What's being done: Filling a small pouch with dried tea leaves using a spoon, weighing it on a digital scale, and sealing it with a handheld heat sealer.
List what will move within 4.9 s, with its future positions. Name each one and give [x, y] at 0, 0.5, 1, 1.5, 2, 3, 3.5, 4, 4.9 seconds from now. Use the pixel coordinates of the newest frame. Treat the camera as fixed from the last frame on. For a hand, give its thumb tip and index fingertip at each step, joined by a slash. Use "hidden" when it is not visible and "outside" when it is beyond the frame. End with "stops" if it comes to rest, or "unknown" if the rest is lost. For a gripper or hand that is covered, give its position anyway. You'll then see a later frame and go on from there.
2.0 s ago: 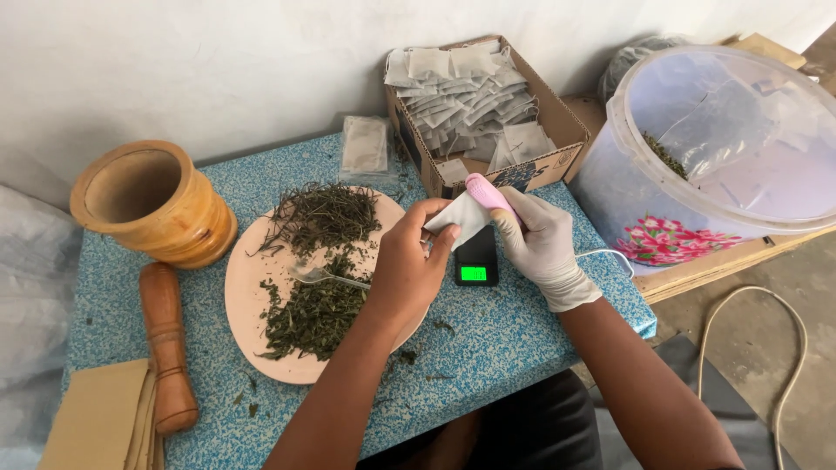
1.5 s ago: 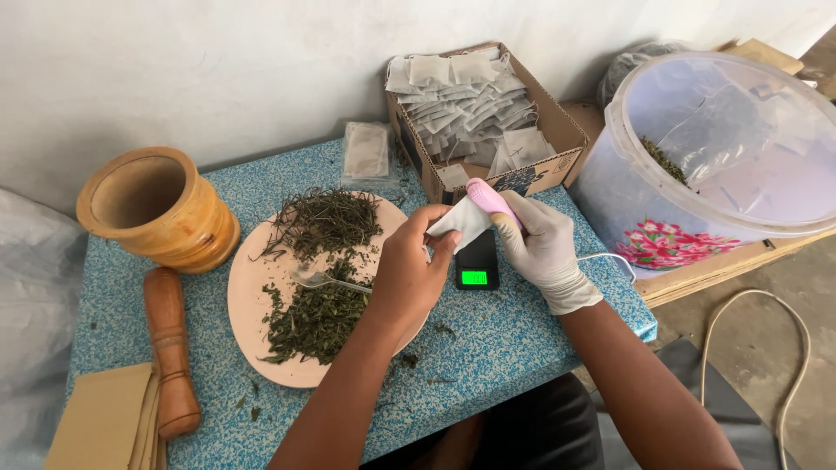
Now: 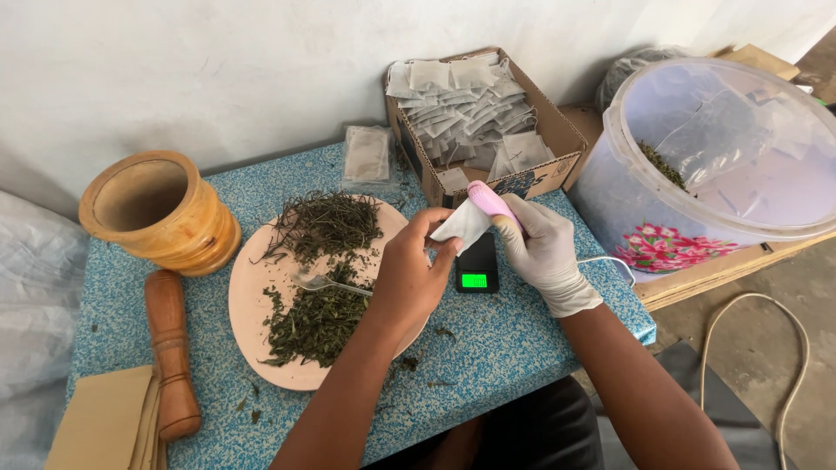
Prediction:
pink handheld heat sealer: [494, 205] [492, 210] [490, 209] [490, 207] [489, 213] [483, 223] stops
filled white tea pouch: [464, 225] [463, 229] [462, 228] [463, 231] [458, 233] [451, 235] [454, 234] [453, 234] [464, 247]
right hand: [493, 217]/[494, 202] [498, 210]/[489, 228] [496, 214]/[489, 227] [494, 218]/[490, 214] [484, 225]/[497, 204] [470, 233]/[478, 205] [475, 231]/[481, 206] [471, 224]/[472, 203] [496, 216]/[498, 256]

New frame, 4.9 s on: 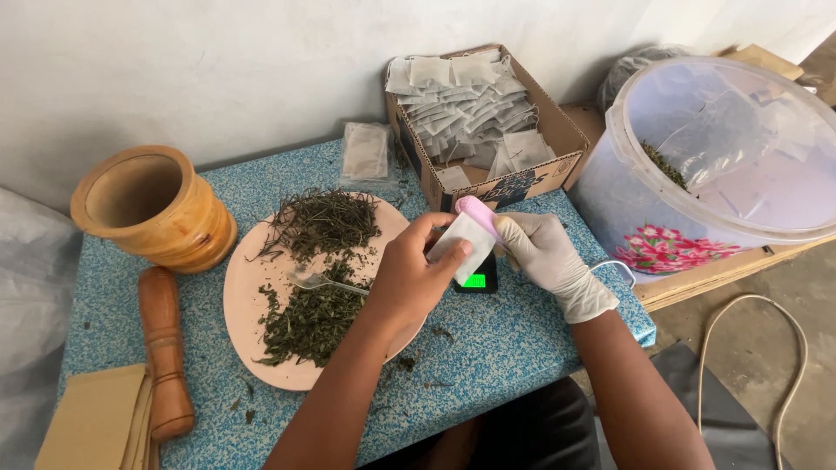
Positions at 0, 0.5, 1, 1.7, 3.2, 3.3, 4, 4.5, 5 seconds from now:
pink handheld heat sealer: [485, 218] [505, 207] [538, 230] [537, 246] stops
filled white tea pouch: [462, 247] [456, 234] [446, 223] [457, 218] [461, 171] [458, 170] hidden hidden hidden
left hand: [466, 246]/[457, 225] [453, 239]/[435, 210] [440, 230]/[437, 225] [466, 240]/[459, 214] [470, 208]/[456, 176] [468, 212]/[453, 172] [466, 210]/[450, 159] [382, 173]/[374, 123] [340, 220]/[327, 168]
right hand: [495, 216]/[497, 256] [510, 202]/[495, 207] [512, 242]/[532, 220] [478, 235]/[478, 220] [474, 158]/[459, 165] [473, 150]/[458, 164] [460, 150]/[444, 164] [386, 132]/[373, 117] [370, 172]/[370, 168]

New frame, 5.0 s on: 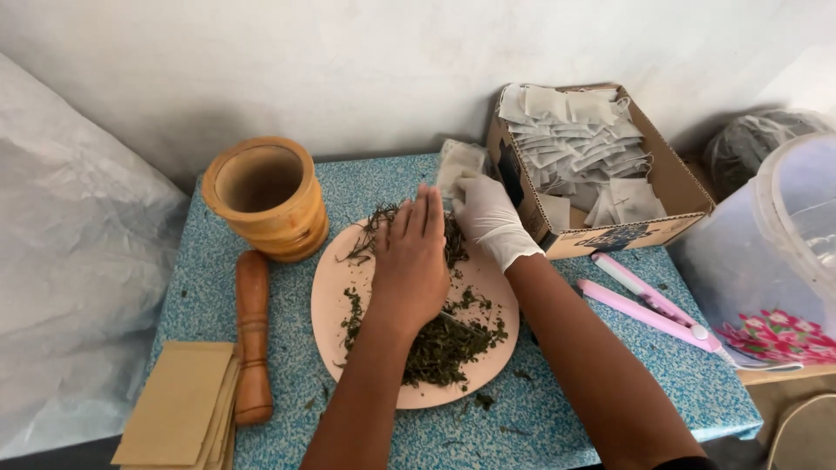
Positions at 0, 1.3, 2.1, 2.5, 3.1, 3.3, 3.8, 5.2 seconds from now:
clear plastic pack of empty pouches: [460, 167] [422, 205] [425, 202] [421, 208] [425, 214] [423, 216] [434, 209] [456, 189]
empty white tea pouch: hidden hidden hidden hidden [455, 217] [465, 212] [458, 199] [439, 177]
left hand: [437, 244]/[435, 193] [440, 236]/[420, 188] [442, 239]/[425, 192] [434, 240]/[418, 189] [436, 238]/[412, 186] [437, 237]/[407, 186] [464, 242]/[424, 198] [423, 186]/[401, 132]
right hand: [453, 199]/[453, 195] [464, 230]/[451, 219] [440, 237]/[450, 230] [437, 232]/[447, 226] [468, 216]/[479, 209] [498, 209]/[504, 206] [498, 210]/[500, 211] [458, 201]/[453, 197]

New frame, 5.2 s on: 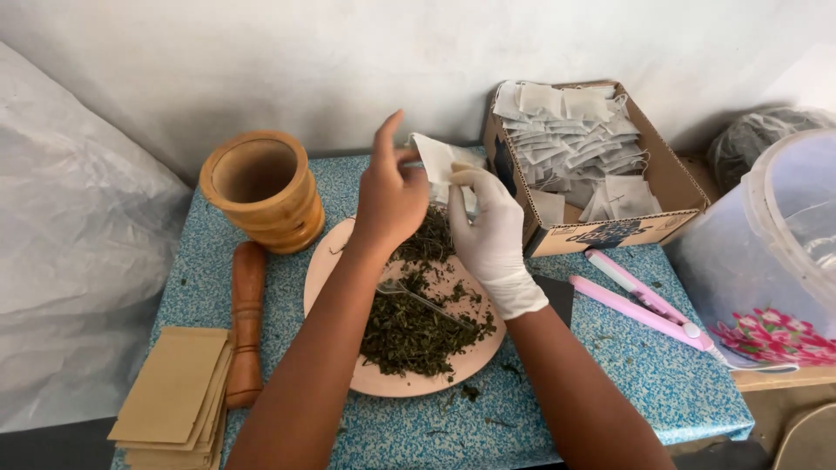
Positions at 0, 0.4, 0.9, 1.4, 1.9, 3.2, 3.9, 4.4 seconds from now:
empty white tea pouch: [438, 161] [377, 211] [372, 226] [370, 241] [377, 239] [376, 238] [376, 222] [385, 239]
clear plastic spoon: [426, 303] [426, 303] [418, 287] [426, 269] [427, 219] [394, 238] [402, 222] [402, 233]
left hand: [420, 169]/[398, 114] [381, 191]/[347, 161] [394, 225]/[379, 220] [383, 236]/[381, 233] [386, 240]/[374, 239] [379, 237]/[374, 233] [392, 237]/[387, 229] [411, 260]/[391, 207]
right hand: [457, 185]/[452, 181] [405, 232]/[394, 215] [451, 304]/[456, 292] [451, 272]/[446, 258] [495, 196]/[496, 187] [445, 228]/[439, 220] [458, 216]/[450, 203] [444, 226]/[433, 209]

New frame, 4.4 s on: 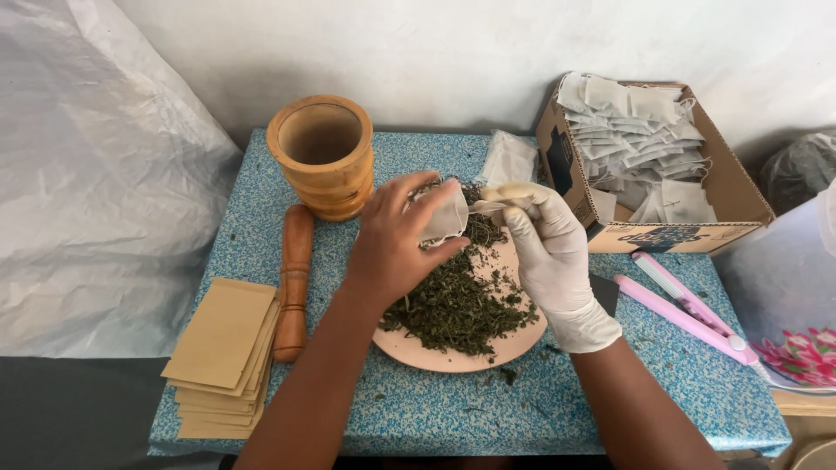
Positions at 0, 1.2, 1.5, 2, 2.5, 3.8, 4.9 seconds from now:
empty white tea pouch: [443, 215] [420, 226] [414, 218] [413, 212] [400, 203] [427, 218] [430, 219]
clear plastic spoon: [483, 208] [511, 201] [505, 209] [515, 214] [487, 244] [505, 280] [478, 276]
left hand: [464, 240]/[455, 184] [436, 243]/[435, 196] [432, 234]/[425, 186] [436, 227]/[417, 179] [428, 208]/[400, 165] [452, 229]/[433, 181] [453, 231]/[434, 183]
right hand: [509, 208]/[501, 189] [579, 180]/[574, 176] [559, 192]/[553, 187] [565, 198]/[537, 193] [530, 200]/[502, 212] [523, 235]/[517, 251] [507, 227]/[498, 240]

